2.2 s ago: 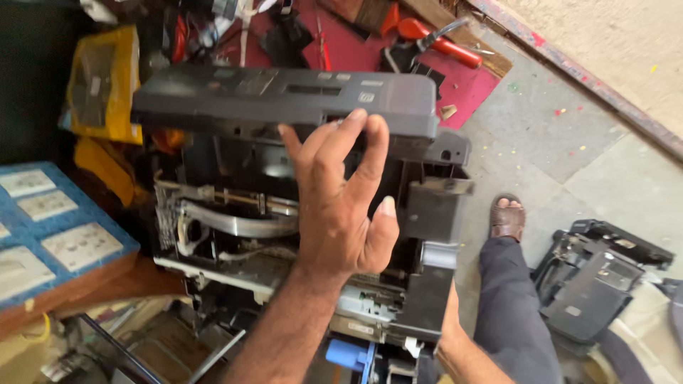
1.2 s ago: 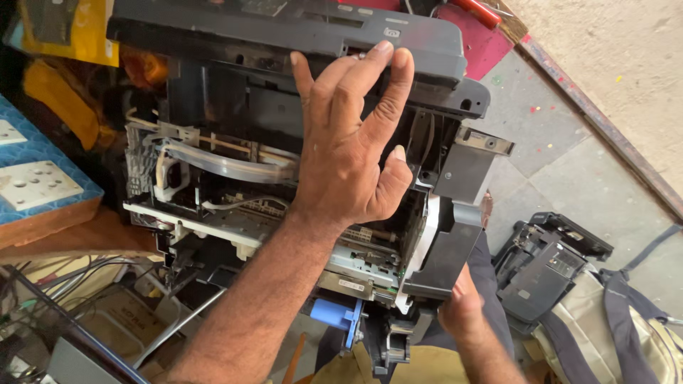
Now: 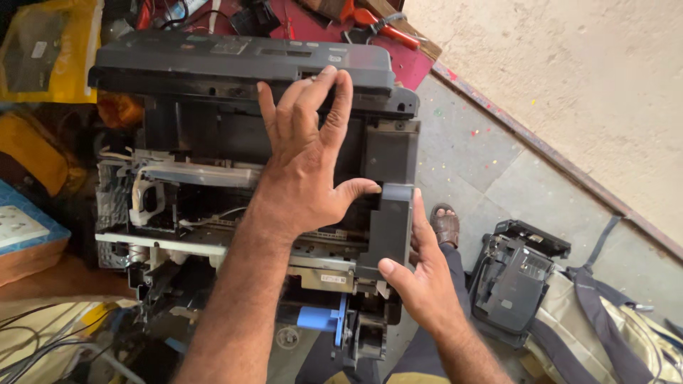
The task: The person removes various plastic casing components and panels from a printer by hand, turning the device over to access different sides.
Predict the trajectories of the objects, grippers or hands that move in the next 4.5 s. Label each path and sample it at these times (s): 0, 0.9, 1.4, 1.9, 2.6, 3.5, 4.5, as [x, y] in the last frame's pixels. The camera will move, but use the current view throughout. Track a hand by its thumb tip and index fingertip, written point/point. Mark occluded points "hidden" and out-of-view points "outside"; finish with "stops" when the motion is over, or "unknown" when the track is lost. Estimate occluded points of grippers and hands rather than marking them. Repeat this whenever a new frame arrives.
partly disassembled black printer: [251, 187] [252, 185] [246, 196] [244, 195] [253, 201] [281, 191] [303, 191]
black plastic printer side cover: [393, 203] [403, 186] [389, 181] [416, 169] [471, 160] [459, 188] [462, 196]
left hand: [384, 198]/[346, 79] [374, 141]/[338, 68] [368, 127]/[339, 65] [373, 137]/[356, 78] [377, 122]/[349, 68] [377, 120]/[385, 103] [413, 111]/[404, 99]
right hand: [382, 262]/[420, 193] [397, 244]/[395, 202] [392, 243]/[386, 193] [430, 251]/[425, 228] [473, 275]/[448, 269] [434, 312]/[414, 270] [426, 310]/[419, 258]

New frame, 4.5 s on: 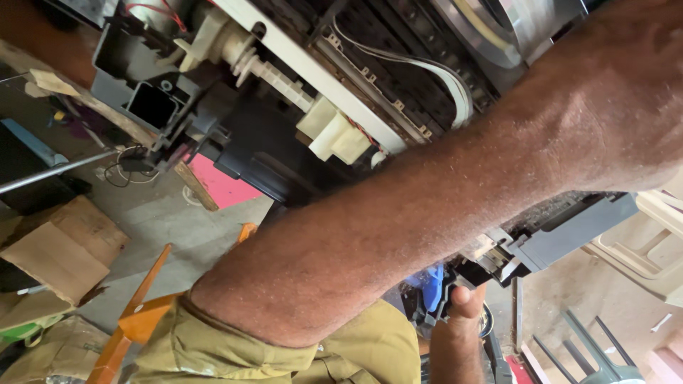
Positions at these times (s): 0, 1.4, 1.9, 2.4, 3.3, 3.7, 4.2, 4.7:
partly disassembled black printer: [406, 69] hidden hidden [482, 48] [637, 29] outside outside outside
black plastic printer side cover: [592, 219] [558, 155] [540, 151] [567, 158] [587, 180] [583, 186] [502, 178] [483, 206]
right hand: [462, 294]/[458, 228] [422, 273]/[432, 206] [420, 277]/[448, 192] [427, 280]/[592, 175] [664, 229]/[625, 128] [605, 239]/[571, 150] [549, 198]/[474, 134] [543, 189]/[468, 126]

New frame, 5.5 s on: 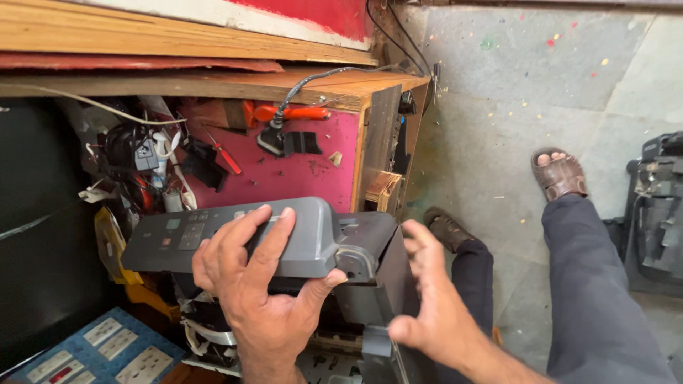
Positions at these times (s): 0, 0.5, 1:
partly disassembled black printer: [272, 315] [239, 325] [230, 328]
left hand: [352, 276]/[288, 217] [326, 275]/[282, 224] [320, 278]/[276, 231]
right hand: [390, 325]/[400, 230] [383, 306]/[408, 220] [377, 298]/[405, 214]

